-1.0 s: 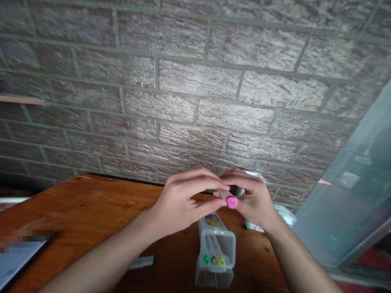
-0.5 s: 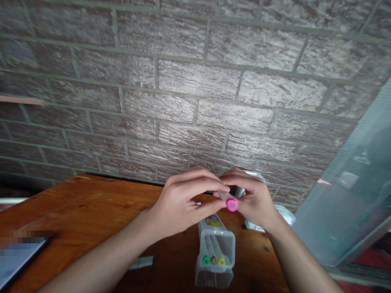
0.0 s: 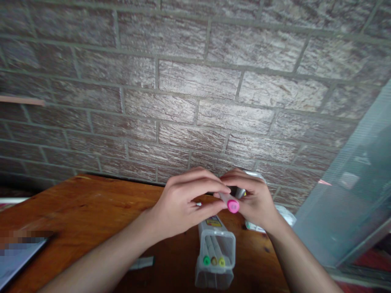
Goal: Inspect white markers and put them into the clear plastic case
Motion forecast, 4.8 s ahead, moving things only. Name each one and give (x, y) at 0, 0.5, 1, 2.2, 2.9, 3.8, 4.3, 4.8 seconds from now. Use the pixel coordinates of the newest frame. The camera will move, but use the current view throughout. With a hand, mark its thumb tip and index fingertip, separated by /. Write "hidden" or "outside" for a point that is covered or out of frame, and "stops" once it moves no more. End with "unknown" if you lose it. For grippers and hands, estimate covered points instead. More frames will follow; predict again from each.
white marker with pink ends: (227, 199) (227, 200) (227, 200) (220, 180) (222, 199) (220, 201) (222, 203) (223, 197)
left hand: (229, 203)/(230, 195) (230, 204)/(231, 196) (230, 203)/(233, 198) (212, 180)/(208, 169) (224, 200)/(220, 199) (222, 201)/(222, 197) (226, 203)/(221, 200) (222, 202)/(221, 201)
right hand: (217, 195)/(213, 190) (216, 196)/(213, 191) (218, 204)/(213, 191) (229, 189)/(227, 182) (219, 203)/(218, 198) (220, 210)/(219, 195) (220, 210)/(218, 196) (221, 202)/(218, 197)

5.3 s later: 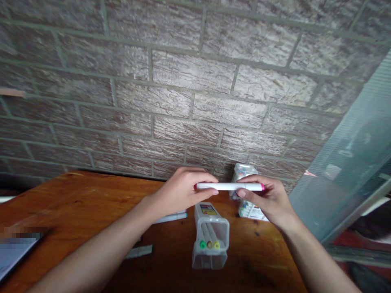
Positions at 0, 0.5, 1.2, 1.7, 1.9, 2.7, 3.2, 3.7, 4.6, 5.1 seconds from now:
white marker with pink ends: (230, 186) (228, 207) (222, 214) (223, 216) (226, 215) (225, 218) (225, 219) (272, 261) (232, 257) (221, 242)
left hand: (215, 191)/(218, 188) (219, 205)/(221, 204) (201, 213)/(203, 208) (199, 218)/(203, 214) (199, 220)/(204, 214) (194, 213)/(198, 207) (194, 215)/(198, 207) (193, 215)/(196, 205) (196, 216)/(198, 211) (197, 218)/(199, 212)
right hand: (235, 191)/(235, 185) (243, 209)/(239, 213) (245, 211)/(237, 209) (245, 213)/(239, 207) (246, 215)/(242, 206) (244, 229)/(242, 224) (244, 231)/(244, 227) (289, 268)/(292, 265) (246, 274)/(238, 271) (227, 259)/(223, 252)

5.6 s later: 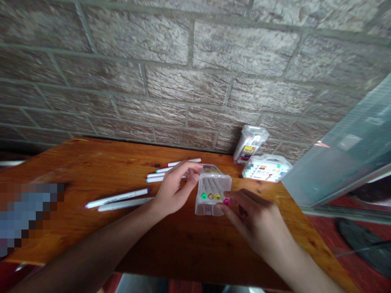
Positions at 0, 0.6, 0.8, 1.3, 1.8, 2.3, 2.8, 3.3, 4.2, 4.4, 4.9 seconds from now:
white marker with teal ends: (163, 178) (163, 178) (163, 178) (163, 178) (163, 178) (163, 178) (163, 178) (175, 180) (183, 159) (184, 158) (240, 158)
left hand: (198, 175)/(202, 170) (199, 175)/(202, 170) (199, 174)/(202, 170) (199, 175)/(202, 170) (197, 173)/(201, 170) (192, 172)/(198, 174) (178, 167)/(183, 169) (177, 178)/(180, 180) (186, 158)/(188, 153) (189, 161)/(197, 153) (206, 165)/(211, 157)
right hand: (222, 203)/(223, 200) (222, 202)/(224, 200) (222, 203)/(225, 201) (223, 202)/(222, 196) (234, 200)/(230, 189) (232, 160)/(228, 166) (231, 164)/(224, 171) (234, 163)/(226, 170) (241, 157)/(231, 162) (234, 149)/(226, 145) (238, 161)/(236, 156)

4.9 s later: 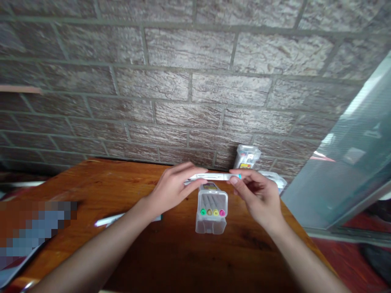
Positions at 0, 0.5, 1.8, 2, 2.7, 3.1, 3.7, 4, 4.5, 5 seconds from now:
white marker with teal ends: (214, 177) (203, 179) (202, 181) stops
left hand: (204, 182)/(208, 175) (193, 180)/(196, 177) (198, 186)/(197, 181) (198, 188)/(197, 182) (195, 186)/(196, 184) (195, 185)/(196, 184) (197, 187)/(197, 186) (198, 188)/(197, 185) (195, 184)/(196, 184) (196, 184)/(196, 182)
right hand: (230, 178)/(228, 174) (230, 180)/(228, 176) (223, 188)/(227, 182) (223, 188)/(228, 182) (224, 189)/(226, 185) (223, 190)/(226, 186) (225, 188)/(227, 186) (223, 190)/(227, 187) (226, 186)/(227, 186) (226, 186)/(227, 184)

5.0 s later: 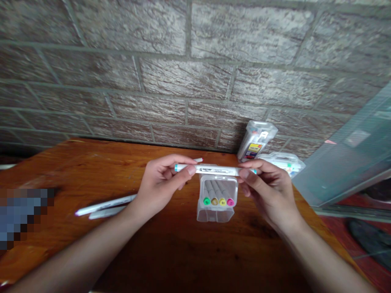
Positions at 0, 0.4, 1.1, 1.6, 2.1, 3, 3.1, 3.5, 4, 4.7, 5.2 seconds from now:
left hand: (198, 168)/(198, 166) (189, 161)/(192, 158) (181, 157)/(193, 152) (181, 158)/(192, 154) (180, 158)/(192, 153) (201, 171)/(197, 167) (200, 171)/(195, 166) (195, 170)/(196, 164) (200, 172)/(198, 167) stops
right hand: (238, 171)/(239, 168) (246, 165)/(240, 160) (253, 163)/(243, 157) (253, 163)/(243, 156) (258, 166)/(245, 157) (233, 177)/(241, 169) (234, 178)/(241, 171) (238, 174)/(240, 164) (235, 175)/(239, 168) (236, 175)/(239, 168) (238, 173)/(239, 167)

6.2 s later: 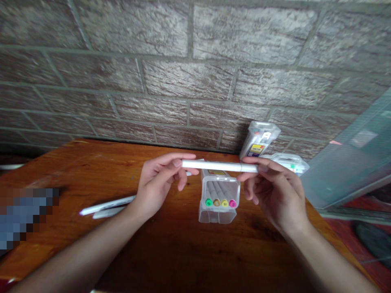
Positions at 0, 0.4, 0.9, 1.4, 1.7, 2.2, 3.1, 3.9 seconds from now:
white marker with teal ends: (219, 166) (220, 165) (220, 165) (221, 164) (222, 167) (220, 174) (220, 174) (221, 171)
left hand: (183, 161)/(195, 154) (184, 159)/(195, 153) (182, 157)/(194, 151) (187, 160)/(194, 152) (197, 167)/(196, 161) (204, 172)/(196, 171) (203, 171)/(196, 171) (195, 168)/(199, 164)
right hand: (257, 164)/(246, 158) (257, 164)/(245, 158) (260, 164)/(245, 158) (255, 162)/(245, 160) (246, 167)/(245, 163) (238, 175)/(243, 171) (241, 174)/(243, 171) (246, 172)/(242, 168)

